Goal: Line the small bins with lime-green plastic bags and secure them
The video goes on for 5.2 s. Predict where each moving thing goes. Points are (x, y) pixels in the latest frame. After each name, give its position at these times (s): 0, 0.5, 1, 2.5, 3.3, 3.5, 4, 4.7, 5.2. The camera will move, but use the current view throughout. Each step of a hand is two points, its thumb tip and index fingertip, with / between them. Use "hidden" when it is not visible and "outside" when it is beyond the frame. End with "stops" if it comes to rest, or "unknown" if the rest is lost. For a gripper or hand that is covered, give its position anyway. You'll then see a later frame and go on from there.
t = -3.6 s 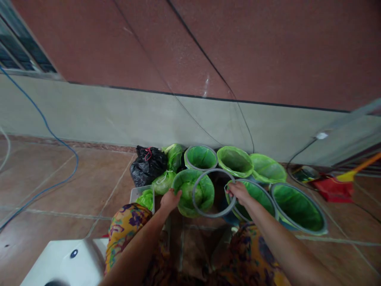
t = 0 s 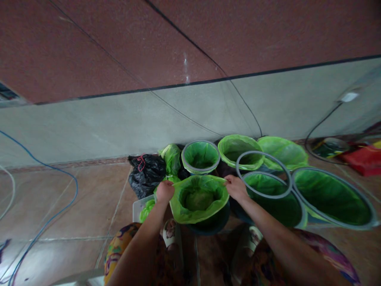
lime-green drawstring bag with trash: (199, 199) (199, 201) (198, 197) (199, 201) (205, 207) (205, 206) (207, 205) (204, 206) (205, 208)
left hand: (170, 189)/(173, 186) (179, 183)/(173, 182) (171, 179)/(173, 177) (174, 188)/(176, 189) (207, 172)/(209, 163) (204, 170)/(203, 160) (206, 181)/(209, 188) (204, 183)/(208, 188) (216, 193)/(214, 200)
right hand: (227, 183)/(223, 182) (220, 178)/(226, 176) (222, 175)/(219, 177) (226, 192)/(223, 187) (196, 190)/(197, 182) (197, 180)/(200, 187) (210, 173)/(211, 177) (212, 186)/(209, 191) (208, 179)/(206, 178)

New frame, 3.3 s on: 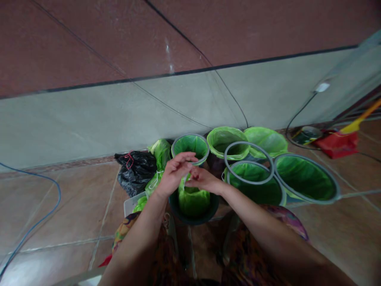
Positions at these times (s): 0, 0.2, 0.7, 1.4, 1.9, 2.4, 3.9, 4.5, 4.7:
left hand: (193, 164)/(195, 155) (191, 162)/(190, 153) (196, 173)/(198, 180) (194, 175)/(198, 180) (205, 184)/(203, 191) (193, 177)/(195, 180) (183, 179)/(184, 184) (197, 180)/(195, 180) (197, 179)/(196, 182)
right hand: (185, 183)/(186, 175) (186, 173)/(190, 179) (199, 165)/(200, 169) (201, 178)/(199, 183) (196, 171)/(195, 171) (197, 184)/(202, 190) (213, 174)/(212, 177) (193, 175)/(195, 178) (195, 169)/(191, 169)

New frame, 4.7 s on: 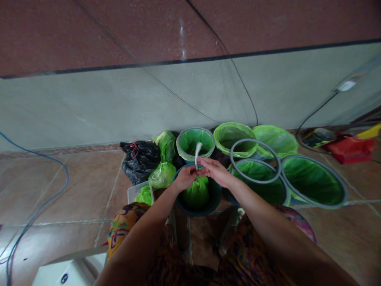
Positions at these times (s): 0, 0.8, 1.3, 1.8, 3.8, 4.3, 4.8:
lime-green drawstring bag with trash: (195, 192) (195, 194) (195, 192) (195, 193) (185, 187) (147, 153) (154, 149)
left hand: (201, 173)/(200, 176) (194, 170)/(195, 175) (195, 175)/(196, 168) (195, 177)/(197, 176) (184, 162)/(183, 168) (149, 166)/(148, 161) (154, 164)/(152, 152)
right hand: (200, 162)/(196, 163) (196, 175)/(193, 169) (198, 177)/(197, 178) (198, 176)/(199, 175) (185, 170)/(183, 169) (159, 158)/(159, 150) (160, 156)/(162, 146)

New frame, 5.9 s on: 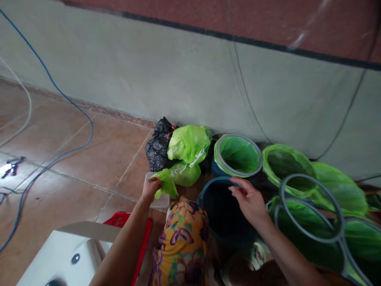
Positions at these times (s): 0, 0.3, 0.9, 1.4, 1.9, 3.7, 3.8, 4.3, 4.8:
empty lime-green plastic bag: (166, 183) (210, 190) (333, 255) (324, 239) (312, 235) (321, 247) (324, 248) (324, 252) (323, 268)
left hand: (162, 183)/(161, 182) (184, 174)/(187, 170) (291, 245)/(269, 212) (215, 181)/(215, 176) (212, 180)/(212, 167) (210, 168)/(207, 178) (219, 170)/(215, 175) (225, 178)/(215, 180) (209, 172)/(201, 165)
right hand: (231, 187)/(229, 181) (247, 201)/(246, 180) (302, 216)/(292, 207) (347, 215)/(360, 219) (341, 218)/(340, 208) (340, 200)/(321, 196) (337, 199)/(322, 196) (351, 202)/(341, 201) (349, 202)/(338, 202)

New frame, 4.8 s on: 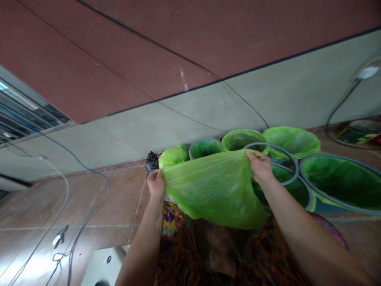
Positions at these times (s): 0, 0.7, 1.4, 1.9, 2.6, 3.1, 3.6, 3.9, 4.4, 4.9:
empty lime-green plastic bag: (213, 188) (218, 192) (218, 192) (218, 193) (217, 193) (212, 194) (224, 216) (235, 217) (249, 217) (226, 232)
left hand: (163, 170)/(161, 169) (171, 175)/(175, 172) (172, 179)/(171, 167) (175, 176)/(170, 167) (169, 172)/(166, 172) (164, 169)/(161, 172) (205, 183)/(200, 175) (211, 211)/(210, 207) (184, 218)/(184, 217) (168, 207)/(170, 202)
right hand: (245, 150)/(246, 153) (256, 148)/(256, 152) (253, 149)/(254, 151) (252, 150)/(253, 150) (253, 149)/(254, 151) (264, 147)/(264, 145) (200, 173)/(198, 175) (228, 151)/(226, 152) (367, 119)/(369, 119) (297, 157)/(306, 144)

